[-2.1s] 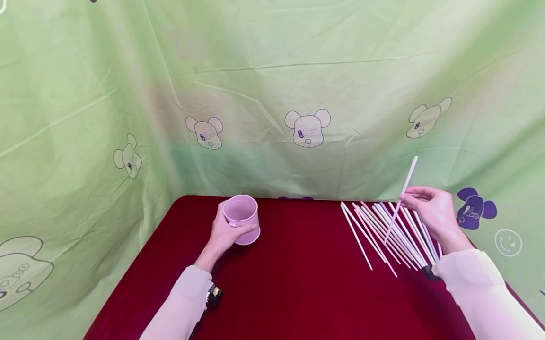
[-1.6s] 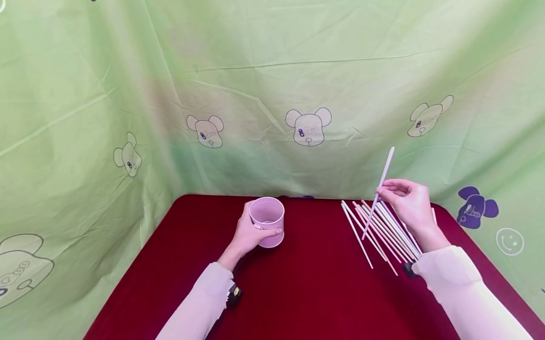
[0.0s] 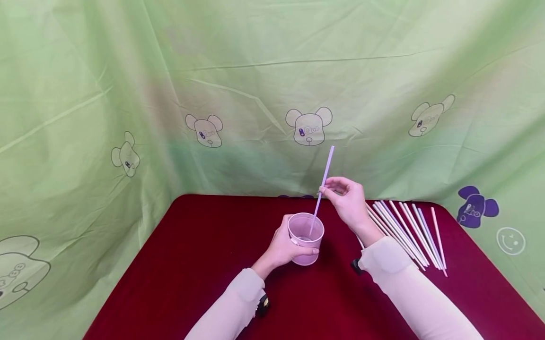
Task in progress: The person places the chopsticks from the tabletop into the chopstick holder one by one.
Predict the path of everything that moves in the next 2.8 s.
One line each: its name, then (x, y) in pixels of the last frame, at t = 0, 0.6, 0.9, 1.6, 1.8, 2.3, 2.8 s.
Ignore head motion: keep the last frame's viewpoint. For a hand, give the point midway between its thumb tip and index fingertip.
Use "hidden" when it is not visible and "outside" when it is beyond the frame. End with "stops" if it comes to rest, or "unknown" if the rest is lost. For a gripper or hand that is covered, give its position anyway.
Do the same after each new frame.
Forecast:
lavender chopstick: (321, 192) (316, 203) (314, 206) (312, 211) stops
right hand: (328, 186) (323, 201) (320, 205) (317, 214) (317, 214) (339, 197) (380, 192)

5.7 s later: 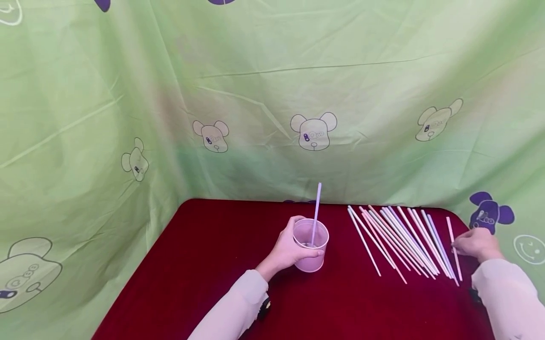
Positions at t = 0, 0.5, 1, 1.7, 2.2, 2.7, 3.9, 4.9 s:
cream chopstick: hidden hidden (426, 215) (383, 189) (364, 181) (340, 186) (320, 210) (313, 216)

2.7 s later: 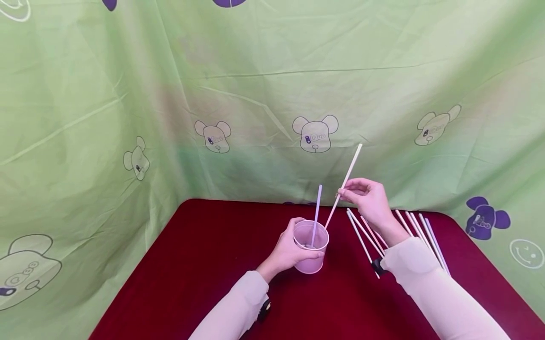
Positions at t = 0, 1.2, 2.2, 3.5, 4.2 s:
cream chopstick: (342, 187) (321, 211) (314, 217) stops
right hand: (348, 190) (327, 213) (320, 226) (364, 216) (398, 219)

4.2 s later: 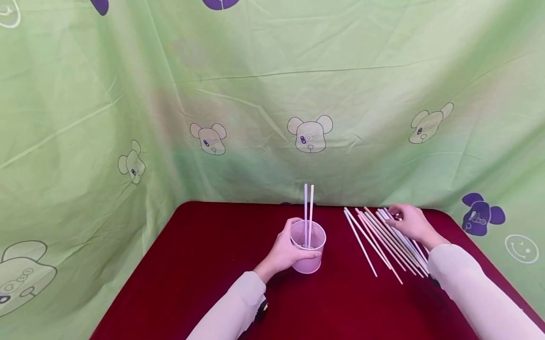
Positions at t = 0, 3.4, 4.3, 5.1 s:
lavender chopstick: hidden (432, 230) (383, 197) (339, 193)
right hand: (394, 218) (436, 226) (391, 193) (345, 193)

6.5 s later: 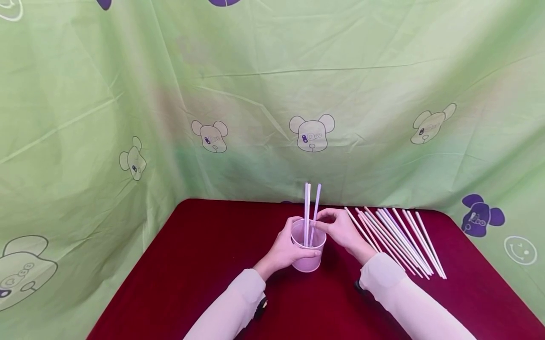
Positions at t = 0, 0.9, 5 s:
right hand: (320, 223) (341, 213) (440, 229)

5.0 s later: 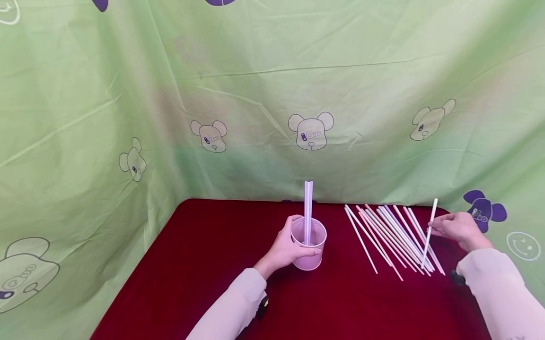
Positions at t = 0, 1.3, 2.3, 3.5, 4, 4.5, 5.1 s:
pale green chopstick: (429, 233) (361, 184) (324, 207) (317, 214) stops
right hand: (441, 226) (372, 175) (331, 204) (322, 217) (320, 218) (330, 212) (362, 212)

